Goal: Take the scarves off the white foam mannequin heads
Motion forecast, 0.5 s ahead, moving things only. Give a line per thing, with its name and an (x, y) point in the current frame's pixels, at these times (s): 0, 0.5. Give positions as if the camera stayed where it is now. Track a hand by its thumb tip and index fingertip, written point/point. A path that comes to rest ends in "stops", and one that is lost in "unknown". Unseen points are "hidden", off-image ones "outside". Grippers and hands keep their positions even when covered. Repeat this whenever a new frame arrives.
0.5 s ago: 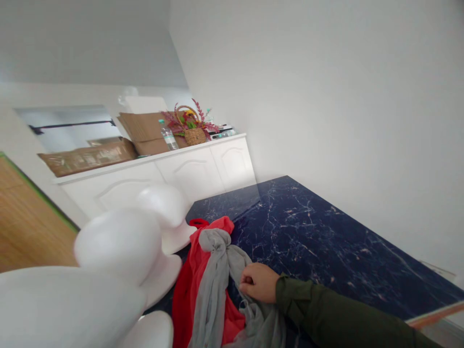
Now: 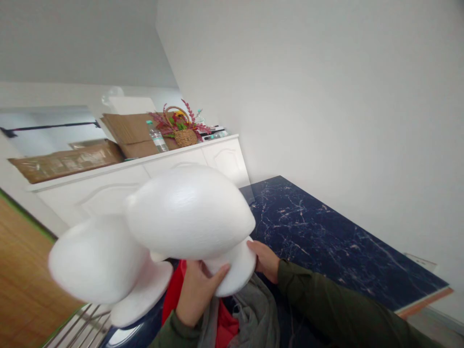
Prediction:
white foam mannequin head: (197, 220) (250, 198)
left hand: (225, 262)/(208, 245) (206, 244)/(193, 235)
right hand: (246, 242)/(239, 247) (281, 216)/(278, 218)

